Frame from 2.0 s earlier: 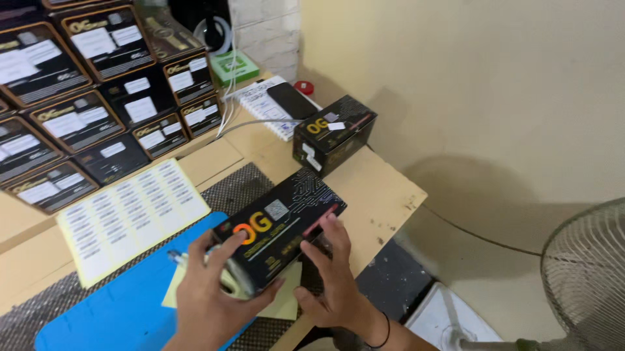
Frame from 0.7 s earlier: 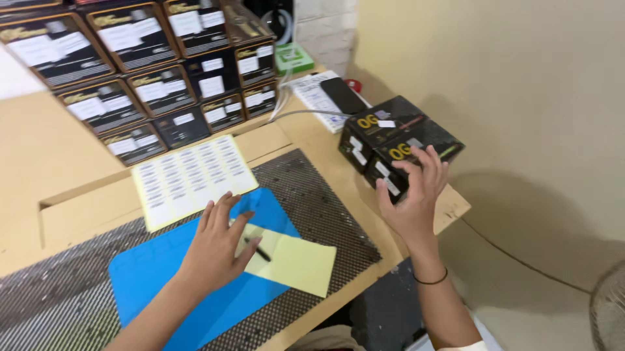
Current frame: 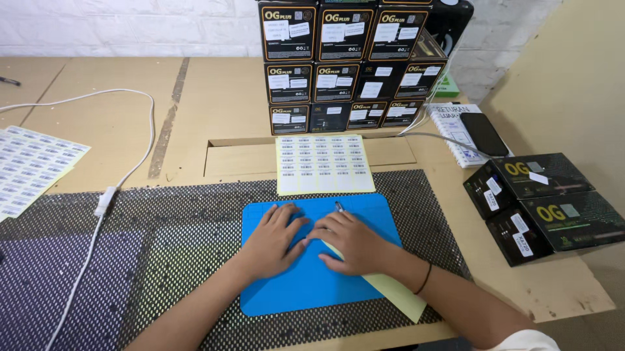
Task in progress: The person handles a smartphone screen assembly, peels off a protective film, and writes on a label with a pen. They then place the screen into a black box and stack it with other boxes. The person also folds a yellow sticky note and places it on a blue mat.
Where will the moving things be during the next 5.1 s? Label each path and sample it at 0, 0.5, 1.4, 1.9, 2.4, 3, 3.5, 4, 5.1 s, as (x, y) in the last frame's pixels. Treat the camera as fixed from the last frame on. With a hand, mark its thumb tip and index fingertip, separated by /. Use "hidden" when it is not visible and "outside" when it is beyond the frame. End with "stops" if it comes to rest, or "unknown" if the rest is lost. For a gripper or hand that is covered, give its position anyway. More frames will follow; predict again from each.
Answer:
clear and black pen: (342, 210) (342, 210) (339, 210) (351, 185) (340, 184) stops
yellow paper sheet: (379, 279) (379, 279) (379, 279) (339, 253) (308, 226) (319, 247) (309, 231) (299, 216) (306, 203)
left hand: (309, 244)/(308, 224) (290, 221)/(290, 197) (313, 244)/(318, 226) (295, 229)/(293, 219) (262, 203)/(271, 194) (307, 237)/(308, 210) (289, 211)/(296, 205) (277, 198)/(283, 201) (282, 208)/(287, 205)
right hand: (321, 255)/(309, 237) (328, 197)/(325, 192) (332, 209)/(329, 198) (344, 188)/(344, 180) (326, 225)/(316, 216) (321, 216)/(313, 211) (319, 222)/(310, 219) (320, 221)/(314, 207) (333, 199)/(328, 198)

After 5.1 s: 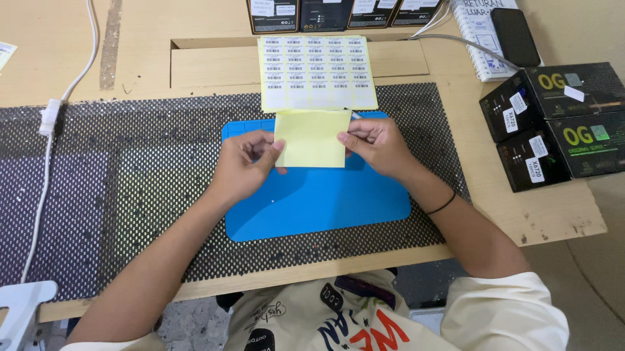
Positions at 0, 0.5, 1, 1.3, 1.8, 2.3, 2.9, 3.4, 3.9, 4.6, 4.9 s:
yellow paper sheet: (311, 139) (307, 150) (300, 131) (327, 129) (395, 124) (318, 187) (316, 194) (321, 201) hidden hidden hidden
blue silicone mat: (314, 177) (314, 177) (314, 177) (314, 177) (314, 173) (316, 137) (323, 148) (319, 157) (314, 175) stops
left hand: (284, 146)/(290, 142) (287, 136)/(297, 123) (275, 138)/(290, 151) (300, 187)/(281, 179) (294, 227)/(299, 221) (284, 111)/(292, 103) (288, 143)/(295, 147) (292, 186)/(292, 192) (292, 200)/(296, 158) (326, 235)/(329, 188) (226, 146)/(180, 117)
right hand: (343, 136)/(337, 134) (340, 145)/(334, 147) (319, 158)/(310, 149) (356, 132)/(339, 129) (418, 142)/(412, 132) (336, 207)/(333, 201) (324, 218)/(319, 204) (347, 230)/(338, 223) (340, 199)/(336, 185) stops

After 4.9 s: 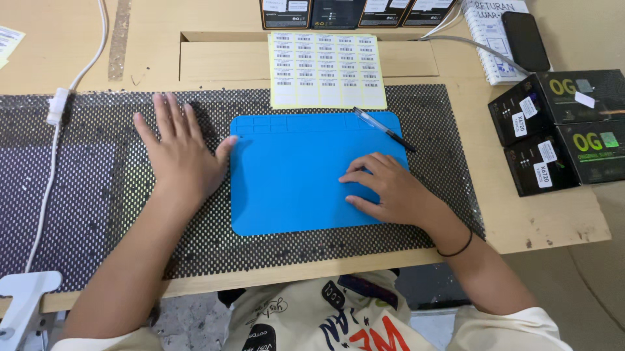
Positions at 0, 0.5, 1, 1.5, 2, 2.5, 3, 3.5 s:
left hand: (235, 140)/(188, 109) (224, 127)/(177, 103) (233, 142)/(234, 141) (236, 138)/(235, 132) (219, 118)/(217, 114) (236, 135)/(233, 132) (213, 105)/(200, 115) (299, 177)/(309, 159)

